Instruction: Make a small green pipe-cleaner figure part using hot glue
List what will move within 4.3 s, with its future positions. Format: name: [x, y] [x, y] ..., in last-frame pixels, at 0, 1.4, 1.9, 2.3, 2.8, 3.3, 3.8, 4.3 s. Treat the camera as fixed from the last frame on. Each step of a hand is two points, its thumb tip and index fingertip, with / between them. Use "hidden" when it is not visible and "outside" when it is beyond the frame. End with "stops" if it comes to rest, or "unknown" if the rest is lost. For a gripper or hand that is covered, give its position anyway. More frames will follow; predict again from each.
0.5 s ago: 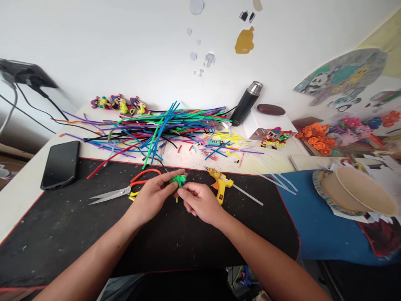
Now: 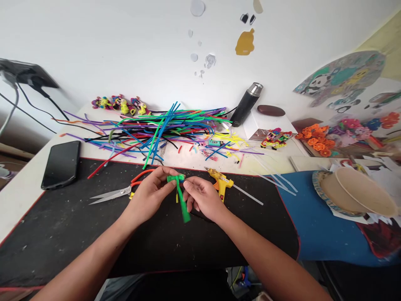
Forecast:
left hand: [179, 179]/[177, 177] [180, 185]/[180, 177] [180, 184]/[180, 179] [179, 183]/[181, 179] [178, 185]/[179, 183] [181, 191]/[180, 176] [177, 187]/[178, 181] [176, 188]/[179, 182]

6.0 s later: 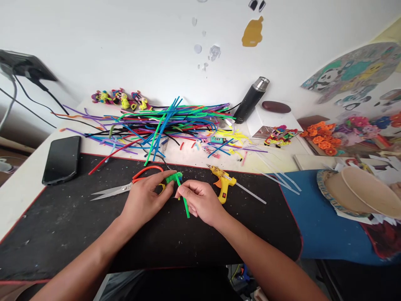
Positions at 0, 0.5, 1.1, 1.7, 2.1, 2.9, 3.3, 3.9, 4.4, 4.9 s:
left hand: [173, 181]/[176, 174] [175, 179]/[175, 174] [177, 178]/[177, 178] [177, 182]/[176, 186] [174, 181]/[172, 192] [175, 181]/[171, 196] [180, 184]/[175, 171] [176, 182]/[174, 171] stops
right hand: [177, 186]/[178, 198] [175, 185]/[178, 198] [178, 184]/[178, 196] [179, 185]/[180, 196] [177, 185]/[179, 195] [175, 183]/[173, 183] [176, 177]/[181, 183] [177, 178]/[179, 190] stops

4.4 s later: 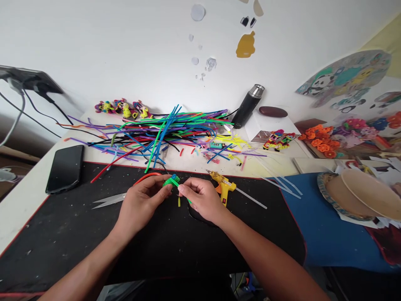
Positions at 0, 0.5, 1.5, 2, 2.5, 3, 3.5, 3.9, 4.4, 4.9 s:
green and blue pipe-cleaner coil: [172, 181] [172, 180] [173, 191] [172, 193] [173, 190] [176, 192] [178, 191] [173, 197] [171, 192] [170, 191]
left hand: [174, 186]/[172, 178] [173, 183]/[173, 178] [171, 189]/[174, 195] [176, 191]/[175, 202] [181, 196]/[176, 191] [175, 190]/[175, 192] [180, 196]/[179, 191] [180, 202]/[184, 188] [175, 196]/[175, 184] [174, 194]/[175, 184]
right hand: [178, 185]/[180, 196] [179, 185]/[181, 196] [174, 193]/[181, 196] [174, 192]/[175, 190] [177, 187]/[181, 191] [175, 191]/[181, 194] [176, 193]/[182, 196] [176, 191]/[180, 195] [174, 194]/[181, 204] [177, 191]/[183, 200]

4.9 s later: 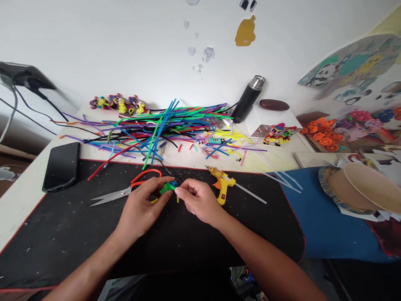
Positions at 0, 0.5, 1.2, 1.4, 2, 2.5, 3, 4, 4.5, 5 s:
green and blue pipe-cleaner coil: [168, 187] [173, 186] [173, 196] [176, 189] [169, 193] [167, 188] [165, 183] [219, 197] [234, 217] [196, 186]
yellow hot glue gun: [224, 180] [224, 180] [224, 180] [224, 180] [224, 180] [224, 180] [224, 180] [224, 180] [233, 183] [228, 171]
left hand: [172, 191]/[173, 181] [175, 187]/[178, 179] [174, 189]/[185, 188] [178, 192]/[183, 182] [176, 195]/[175, 191] [170, 192]/[170, 185] [170, 187]/[168, 180] [225, 201]/[225, 198] [239, 221]/[243, 216] [196, 186]/[196, 184]
right hand: [174, 187]/[181, 197] [178, 185]/[182, 195] [177, 188]/[181, 199] [179, 184]/[185, 196] [176, 187]/[179, 197] [175, 187]/[180, 200] [180, 188]/[182, 200] [224, 185]/[222, 197] [229, 188]/[226, 201] [224, 175]/[216, 182]

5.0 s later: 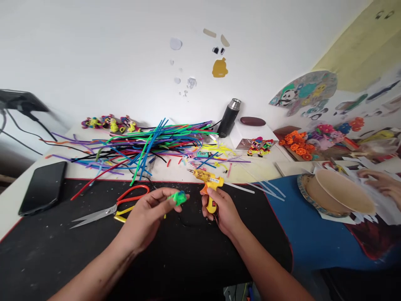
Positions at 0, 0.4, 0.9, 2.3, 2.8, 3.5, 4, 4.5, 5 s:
green and blue pipe-cleaner coil: [180, 198] [161, 183] [164, 183] [163, 191] stops
yellow hot glue gun: [211, 182] [200, 187] [199, 193] [197, 193] stops
left hand: [179, 198]/[180, 197] [161, 183]/[160, 186] [165, 182]/[164, 183] [167, 193]/[166, 189] [164, 195]/[165, 189] stops
right hand: [207, 186]/[202, 194] [204, 190]/[189, 200] [191, 197]/[193, 217] [187, 198]/[199, 221] stops

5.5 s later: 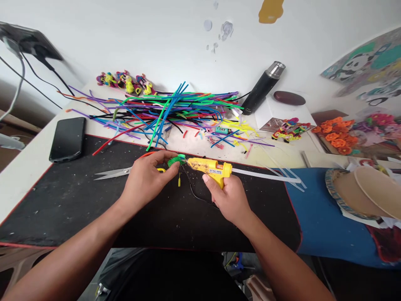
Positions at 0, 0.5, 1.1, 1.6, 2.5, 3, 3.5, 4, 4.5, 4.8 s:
green and blue pipe-cleaner coil: [177, 160] [177, 159] [177, 158] [177, 159] [177, 158] [177, 158] [177, 158] [177, 158] [174, 155] [167, 149]
yellow hot glue gun: [215, 170] [215, 170] [215, 170] [215, 171] [217, 171] [214, 171] [214, 171] [214, 171] [215, 172] [223, 170]
left hand: [179, 163]/[177, 159] [179, 162]/[177, 158] [181, 161]/[178, 158] [182, 161]/[178, 158] [181, 158]/[177, 158] [181, 159]/[178, 159] [181, 159]/[178, 158] [180, 159]/[177, 158] [177, 156]/[173, 154] [171, 150]/[166, 148]
right hand: [204, 176]/[215, 197] [204, 176]/[215, 196] [205, 177]/[216, 198] [205, 177]/[215, 197] [205, 176]/[214, 197] [203, 174]/[213, 197] [203, 176]/[213, 198] [203, 177]/[213, 198] [204, 177]/[213, 198] [216, 171]/[212, 186]

